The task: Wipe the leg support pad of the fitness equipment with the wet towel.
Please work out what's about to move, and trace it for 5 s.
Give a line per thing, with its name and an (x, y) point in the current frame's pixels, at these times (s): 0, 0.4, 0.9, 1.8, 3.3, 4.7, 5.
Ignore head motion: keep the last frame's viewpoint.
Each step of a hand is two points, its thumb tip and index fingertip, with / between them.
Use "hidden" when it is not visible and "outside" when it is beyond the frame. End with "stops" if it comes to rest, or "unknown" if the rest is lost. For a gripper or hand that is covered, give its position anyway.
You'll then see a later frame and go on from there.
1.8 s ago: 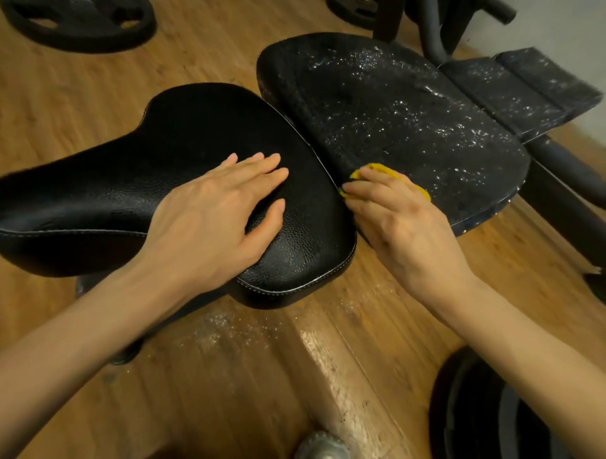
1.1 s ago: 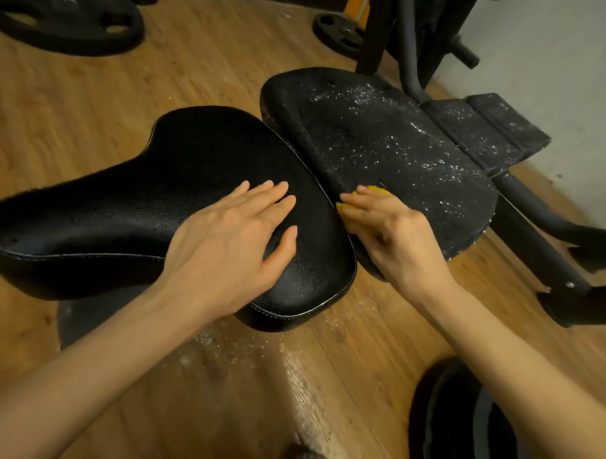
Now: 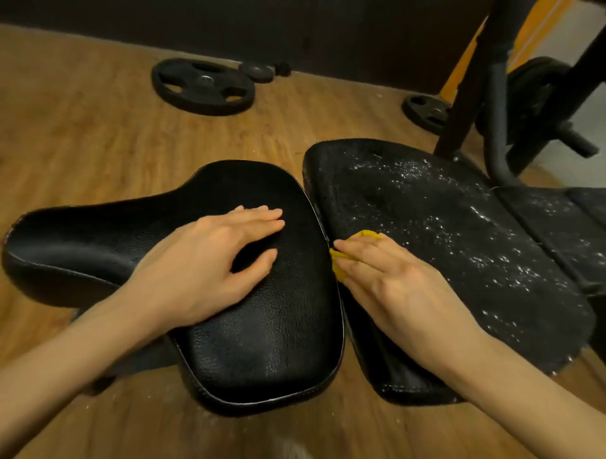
yellow towel: (355, 248) (346, 236) (330, 178) (312, 149) (342, 136) (383, 177) (343, 198)
left hand: (281, 251)/(291, 212) (286, 251)/(290, 218) (285, 207)/(277, 175) (275, 219)/(268, 209) (281, 223)/(266, 207) (293, 213)/(287, 166) (311, 215)/(309, 167)
right hand: (344, 280)/(335, 260) (344, 256)/(338, 255) (332, 217)/(318, 200) (303, 177)/(301, 179) (339, 141)/(335, 125) (388, 185)/(385, 160) (348, 211)/(339, 181)

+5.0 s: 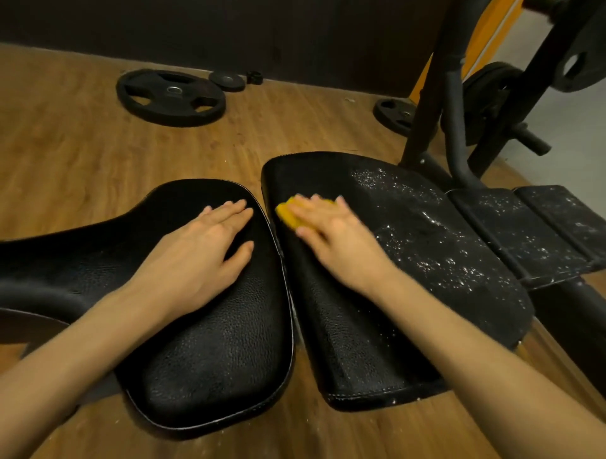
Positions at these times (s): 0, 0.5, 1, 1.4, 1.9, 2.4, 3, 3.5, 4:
yellow towel: (295, 212) (313, 210) (336, 249) (352, 244) (394, 276) (409, 301) (364, 343) (430, 358) (398, 371)
left hand: (257, 234)/(256, 186) (295, 268)/(298, 222) (297, 276)/(302, 228) (298, 278)/(307, 231) (292, 276)/(313, 240) (309, 295)/(317, 246) (317, 310)/(328, 257) (330, 330)/(344, 276) (334, 327)/(347, 276)
right hand: (300, 224)/(290, 195) (316, 222)/(307, 194) (345, 266)/(331, 233) (360, 259)/(350, 227) (393, 288)/(379, 256) (404, 315)/(391, 283) (374, 364)/(349, 328) (426, 361)/(412, 336) (367, 389)/(365, 365)

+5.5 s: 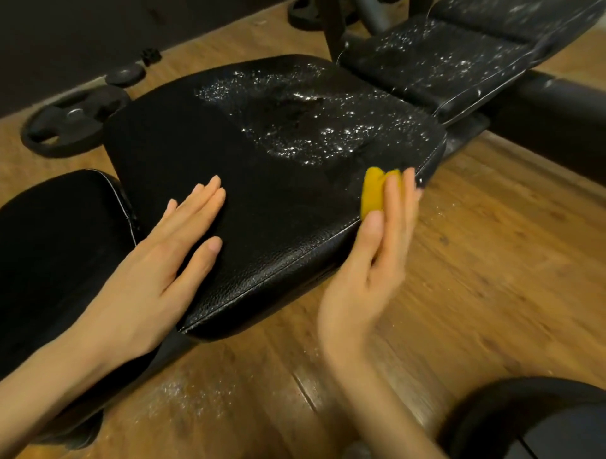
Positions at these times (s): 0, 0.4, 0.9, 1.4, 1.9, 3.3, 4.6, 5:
yellow towel: (379, 194) (391, 191) (341, 193) (287, 195) (322, 150) (281, 176) (293, 133) (295, 125)
left hand: (217, 242)/(227, 186) (215, 238)/(226, 185) (218, 240)/(226, 187) (217, 241)/(223, 186) (208, 238)/(217, 180) (200, 210)/(194, 158) (195, 206)/(188, 151) (183, 155)/(160, 113)
right hand: (370, 223)/(388, 187) (382, 209)/(396, 181) unknown

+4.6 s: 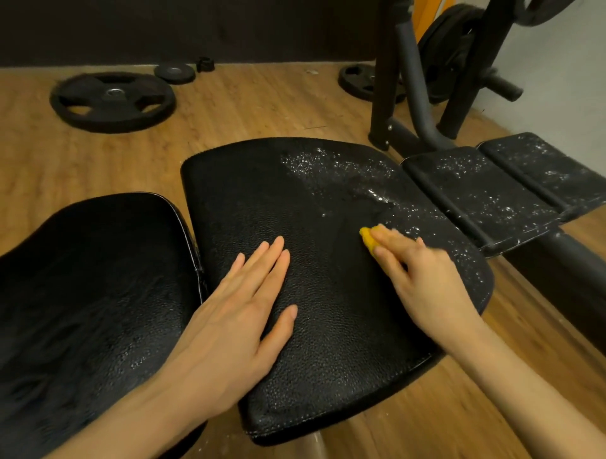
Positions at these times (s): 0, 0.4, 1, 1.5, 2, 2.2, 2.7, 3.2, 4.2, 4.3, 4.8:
yellow towel: (373, 239) (374, 229) (311, 228) (289, 223) (337, 193) (286, 201) (287, 199) (299, 176) (285, 134) (297, 155) (296, 130)
left hand: (297, 308)/(290, 239) (279, 237)/(263, 184) (277, 240)/(264, 187) (276, 240)/(263, 186) (278, 240)/(263, 186) (279, 239)/(264, 186) (262, 184)/(247, 146) (253, 186)/(243, 155) (256, 185)/(242, 155) (249, 175)/(229, 143) (240, 171)/(215, 151)
right hand: (376, 248)/(367, 223) (376, 236)/(369, 213) (312, 237)/(304, 218) (290, 231)/(278, 213) (342, 198)/(335, 182) (285, 205)/(276, 186) (292, 205)/(285, 184) (294, 188)/(288, 165) (278, 139)/(275, 128) (292, 172)/(286, 150) (288, 134)/(278, 131)

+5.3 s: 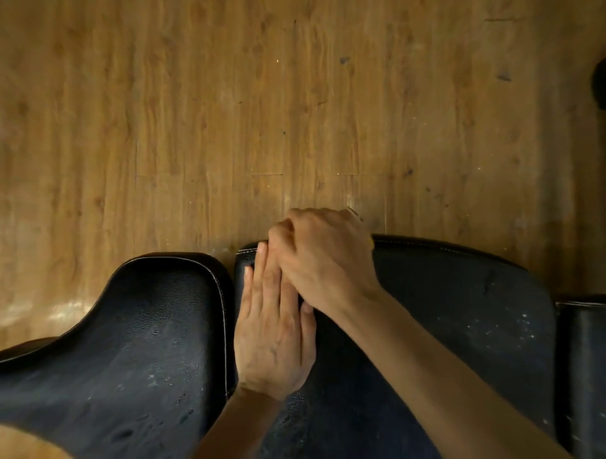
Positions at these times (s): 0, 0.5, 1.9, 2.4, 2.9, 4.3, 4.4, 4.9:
yellow towel: hidden hidden (505, 256) (483, 260) (444, 290) (472, 298) (474, 300) (464, 361)
left hand: (300, 293)/(281, 245) (299, 294)/(280, 244) (372, 285)/(371, 238) (370, 286)/(374, 241) (371, 286)/(375, 241) (385, 393)/(389, 339) stops
right hand: (284, 212)/(293, 245) (296, 214)/(305, 245) (511, 258)/(505, 239) (465, 264)/(493, 233) (418, 303)/(445, 264) (454, 315)/(471, 279) (456, 321)/(475, 287) (445, 387)/(462, 348)

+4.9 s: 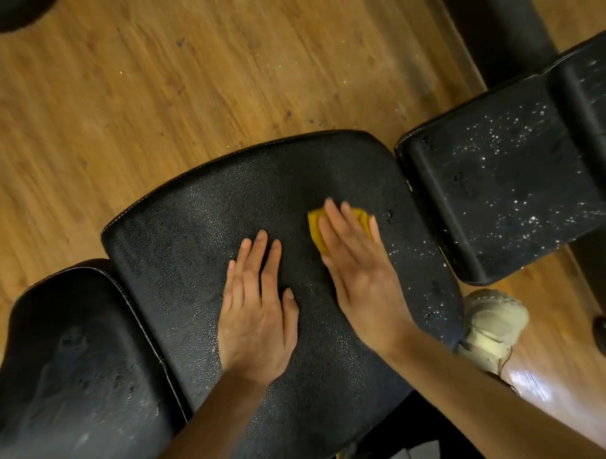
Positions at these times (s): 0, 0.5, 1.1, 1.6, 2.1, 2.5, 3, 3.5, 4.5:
yellow towel: (335, 227) (353, 251) (351, 189) (345, 178) (396, 264) (386, 286) (415, 298) (408, 322) (387, 383)
left hand: (283, 286)/(269, 242) (285, 284)/(268, 240) (287, 286)/(272, 242) (294, 290)/(277, 242) (322, 323)/(302, 274) (334, 359)/(302, 307) (336, 364)/(298, 307) (318, 345)/(293, 304) (342, 387)/(325, 346)
right hand: (331, 256)/(329, 217) (357, 278)/(338, 241) (351, 211)/(336, 176) (350, 190)/(327, 156) (405, 280)/(373, 253) (396, 297)/(363, 280) (426, 306)/(394, 291) (414, 330)/(385, 316) (396, 402)/(367, 380)

